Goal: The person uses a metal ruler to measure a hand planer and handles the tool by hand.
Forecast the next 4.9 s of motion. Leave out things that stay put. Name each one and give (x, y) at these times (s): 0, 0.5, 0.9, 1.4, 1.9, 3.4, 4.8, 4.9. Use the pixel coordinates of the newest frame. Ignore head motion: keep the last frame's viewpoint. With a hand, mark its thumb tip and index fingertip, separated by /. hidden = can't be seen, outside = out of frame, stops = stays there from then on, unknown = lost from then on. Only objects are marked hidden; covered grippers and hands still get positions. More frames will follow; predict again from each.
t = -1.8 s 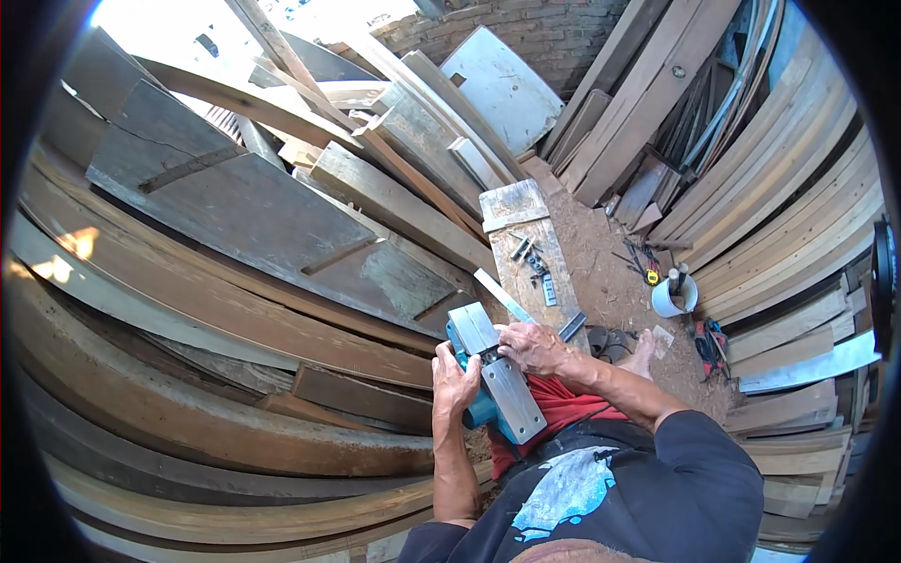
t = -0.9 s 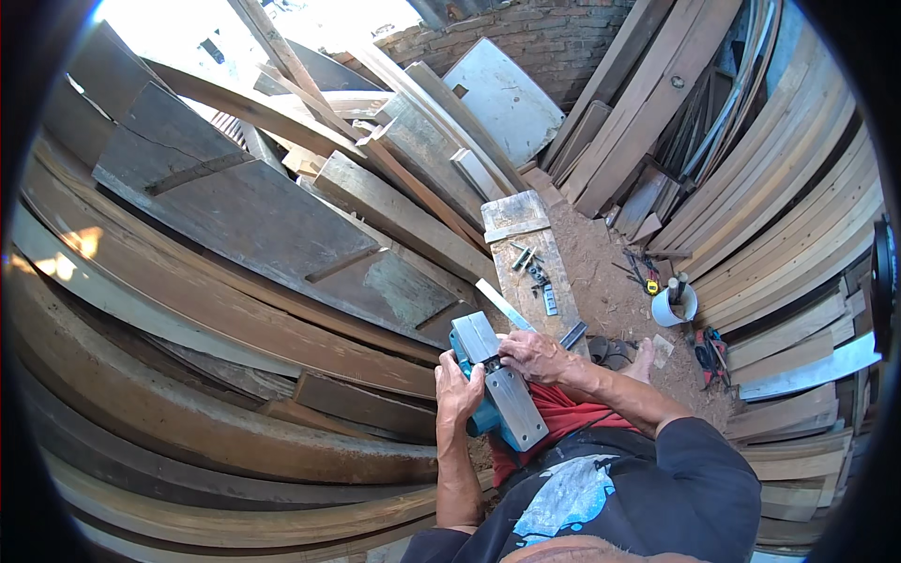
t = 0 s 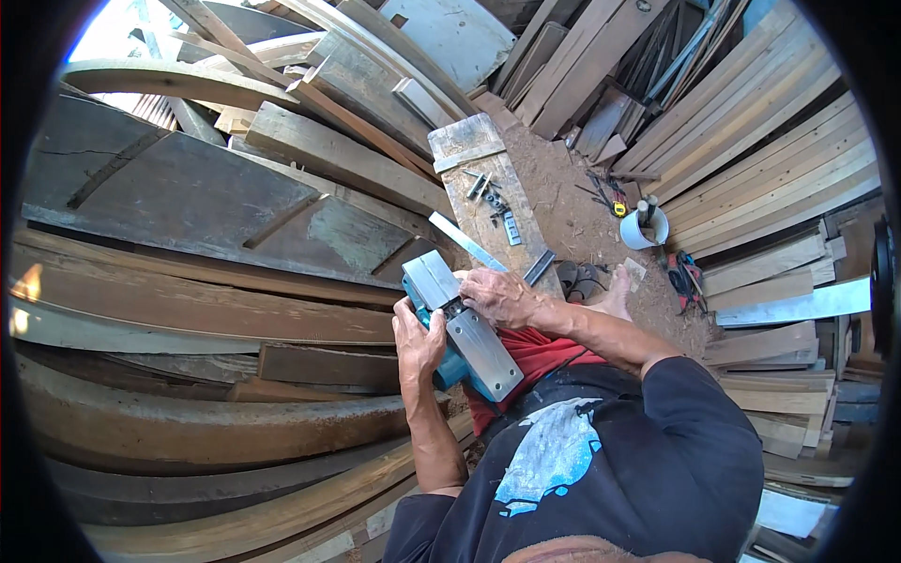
right hand: (466, 303)/(465, 295) (465, 307)/(462, 297) (465, 306)/(463, 297) (493, 225)/(495, 222) (498, 231)/(493, 230) (449, 307)/(457, 298) stops

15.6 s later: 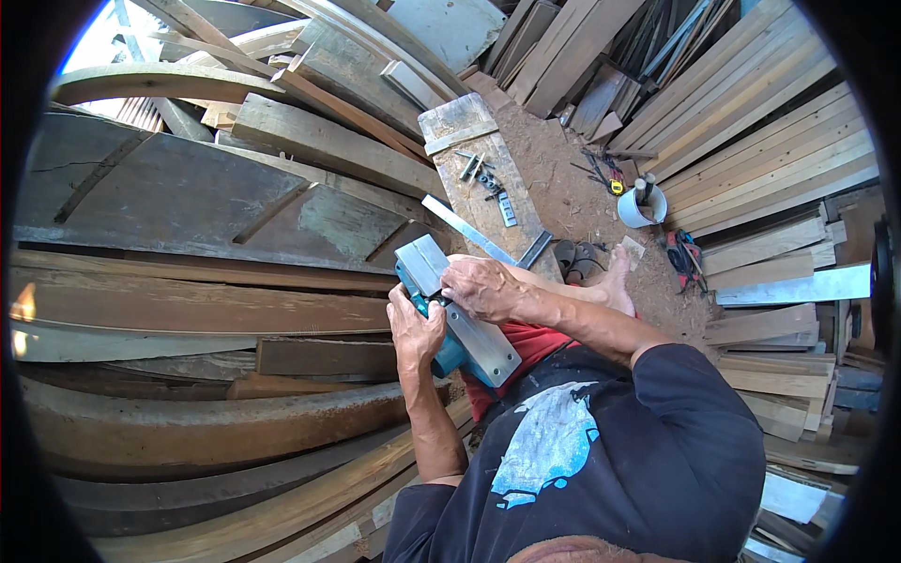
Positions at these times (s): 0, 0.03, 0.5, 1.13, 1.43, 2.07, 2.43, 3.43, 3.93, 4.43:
right hand: (451, 296)/(448, 289) (451, 297)/(448, 289) (452, 296)/(450, 287) (452, 295)/(453, 287) (469, 242)/(470, 240) (491, 201)/(489, 197) (496, 227)/(495, 222) (458, 297)/(450, 290) stops

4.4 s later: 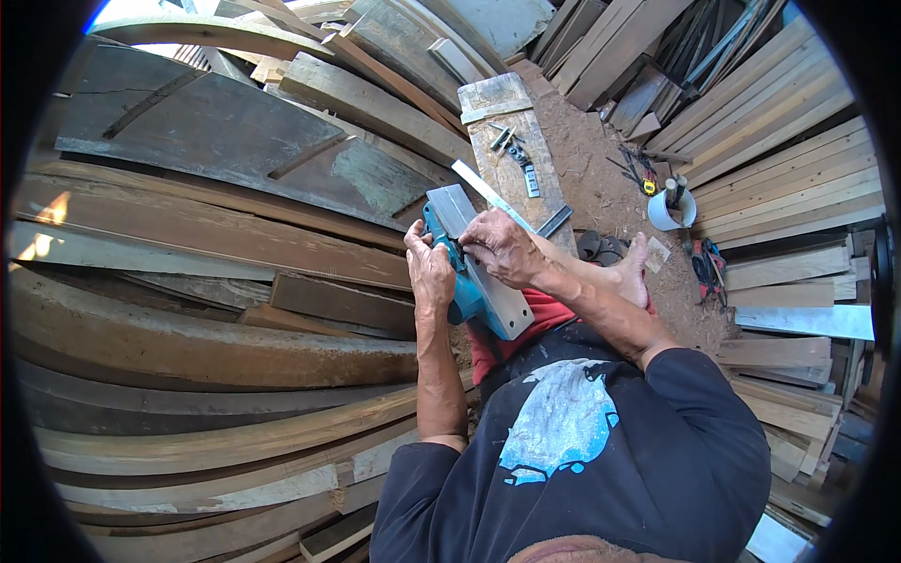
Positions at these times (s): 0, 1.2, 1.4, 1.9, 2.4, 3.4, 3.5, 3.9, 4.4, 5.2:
left hand: (437, 245)/(417, 223) (445, 237)/(422, 224) (445, 232)/(421, 221) (460, 239)/(427, 222) (462, 243)/(427, 223) (468, 243)/(431, 222) (469, 243)/(433, 223) (470, 244)/(434, 220) (460, 241)/(431, 222) (456, 242)/(430, 225)
right hand: (470, 247)/(467, 240) (464, 245)/(480, 242) (463, 241)/(476, 236) (470, 241)/(477, 235) (471, 241)/(473, 236) (475, 238)/(481, 235) stops

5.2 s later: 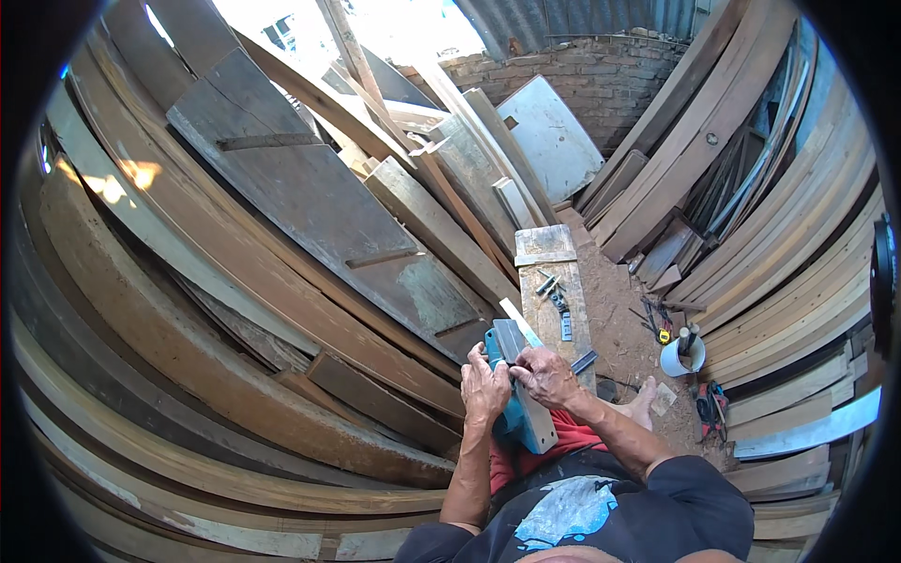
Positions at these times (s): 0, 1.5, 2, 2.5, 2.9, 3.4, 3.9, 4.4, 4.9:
left hand: (500, 364)/(478, 346) (479, 352)/(465, 341) stops

